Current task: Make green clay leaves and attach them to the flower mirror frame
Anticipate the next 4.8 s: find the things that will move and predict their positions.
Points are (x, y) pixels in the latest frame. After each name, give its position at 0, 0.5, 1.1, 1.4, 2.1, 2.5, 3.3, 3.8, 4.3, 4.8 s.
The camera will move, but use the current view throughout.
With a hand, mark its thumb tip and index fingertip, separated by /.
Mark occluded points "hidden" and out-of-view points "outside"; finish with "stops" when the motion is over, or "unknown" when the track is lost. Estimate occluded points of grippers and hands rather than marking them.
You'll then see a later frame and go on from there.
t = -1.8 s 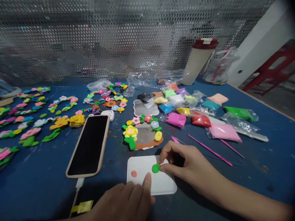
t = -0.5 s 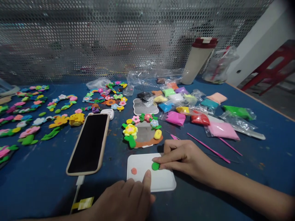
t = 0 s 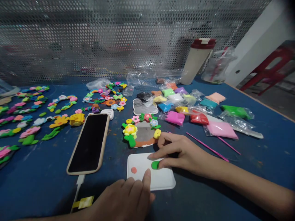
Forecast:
pink plastic sculpting knife: (172, 136) (172, 136) (172, 136) (176, 140) (179, 140) (165, 158) (160, 162) (157, 162) (160, 157) (160, 158)
left hand: (148, 193)/(150, 174) (150, 191)/(145, 196) (150, 183)/(159, 161) (152, 182)/(156, 161) (152, 178)/(154, 156) (162, 179)/(157, 163) unknown
right hand: (157, 168)/(149, 161) (155, 169)/(150, 170) (179, 137)/(178, 141) (177, 143)/(177, 145) (177, 139)/(175, 146) (164, 164)/(151, 157) (153, 168)/(149, 162) (158, 177)/(150, 167) (163, 161)/(160, 158) (165, 156)/(163, 163)

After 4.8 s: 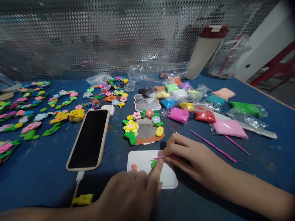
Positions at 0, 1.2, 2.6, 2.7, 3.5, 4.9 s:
pink plastic sculpting knife: (161, 158) (160, 164) (154, 163) (154, 162) (171, 155) (168, 155)
left hand: (158, 183)/(162, 161) (153, 186)/(149, 201) (158, 196)/(157, 176) (159, 196)/(158, 177) (159, 192)/(157, 174) (160, 195)/(156, 176)
right hand: (167, 156)/(165, 162) (166, 163)/(164, 169) (171, 168)/(155, 165) (171, 164)/(157, 163) (179, 158)/(168, 158) (175, 162)/(164, 160)

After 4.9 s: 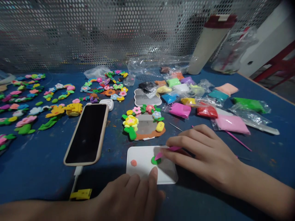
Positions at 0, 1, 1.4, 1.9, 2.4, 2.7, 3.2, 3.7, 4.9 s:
green clay leaf: (155, 161) (155, 161) (170, 174) (163, 168) (159, 167) (156, 167) stops
pink plastic sculpting knife: (170, 150) (168, 152) (175, 142) (182, 138) (173, 150) (169, 161) (165, 157) (168, 157) (169, 161)
left hand: (160, 190)/(156, 171) (164, 194)/(157, 185) (174, 190)/(165, 172) (168, 172)/(170, 176) (178, 211)/(171, 194) (153, 203)/(161, 190) (153, 193)/(158, 184) (151, 193)/(162, 185) (143, 205)/(155, 194)
right hand: (178, 157)/(165, 155) (181, 147)/(169, 147) (187, 141)/(178, 141) (194, 138)/(185, 139) (184, 146)/(178, 149) (184, 153)/(174, 160) (180, 155)/(170, 159) (181, 153)/(171, 158) (183, 157)/(171, 164)

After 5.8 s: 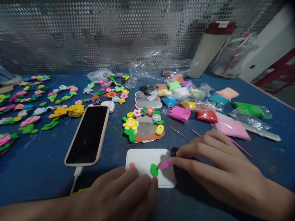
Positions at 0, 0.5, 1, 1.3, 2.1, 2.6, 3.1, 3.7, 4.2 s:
green clay leaf: (154, 170) (160, 174) (167, 179) (172, 183) (169, 158) (171, 156) (173, 141) (176, 125) (170, 133)
pink plastic sculpting knife: (168, 163) (177, 148) (186, 148) (179, 149) stops
left hand: (148, 198)/(158, 186) (154, 176)/(162, 171) (159, 190)/(160, 196) (177, 191)/(176, 188) (177, 160)/(170, 159) (185, 172)/(170, 165) (187, 166)/(175, 173) (165, 148)/(167, 159) (145, 115)/(148, 122)
right hand: (188, 160)/(174, 164) (186, 145)/(179, 149) (187, 144)/(173, 126) (188, 163)/(181, 144) (173, 169)/(182, 163) (179, 159)/(170, 156) (175, 164)/(168, 158) (174, 127)/(175, 125) (170, 134)/(166, 131)

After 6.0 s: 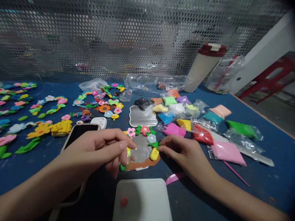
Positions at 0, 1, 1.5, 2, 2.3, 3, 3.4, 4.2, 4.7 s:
bag of green clay: (243, 130) (243, 130) (243, 130) (243, 130) (243, 130) (243, 130) (243, 130) (243, 130) (233, 125)
left hand: (134, 145)/(134, 150) (135, 145)/(134, 151) (133, 145)/(137, 151) (134, 146)/(136, 154) (134, 147)/(136, 155) (126, 156)/(118, 144) (142, 177)/(140, 138) (141, 172)/(151, 153) (124, 145)/(123, 140)
right hand: (158, 148)/(160, 150) (163, 146)/(160, 149) (166, 150)/(162, 147) (168, 153)/(159, 153) (166, 153)/(158, 153) (188, 138)/(185, 133) (217, 131)/(205, 123) (211, 132)/(194, 127) (233, 119)/(236, 110)

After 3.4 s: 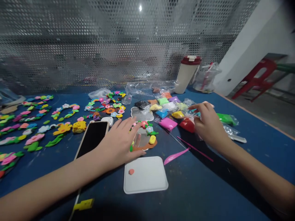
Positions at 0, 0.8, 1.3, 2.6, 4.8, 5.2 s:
bag of green clay: (227, 119) (227, 119) (215, 115) (160, 166) (166, 176) (163, 170)
left hand: (144, 152)/(141, 126) (142, 149)/(149, 137) (130, 124)/(128, 126) (157, 189)/(164, 182) (183, 202)/(175, 213) (163, 175)/(154, 195)
right hand: (196, 117)/(187, 111) (193, 119)/(181, 117) (210, 109)/(212, 102) (166, 181)/(171, 194) unknown

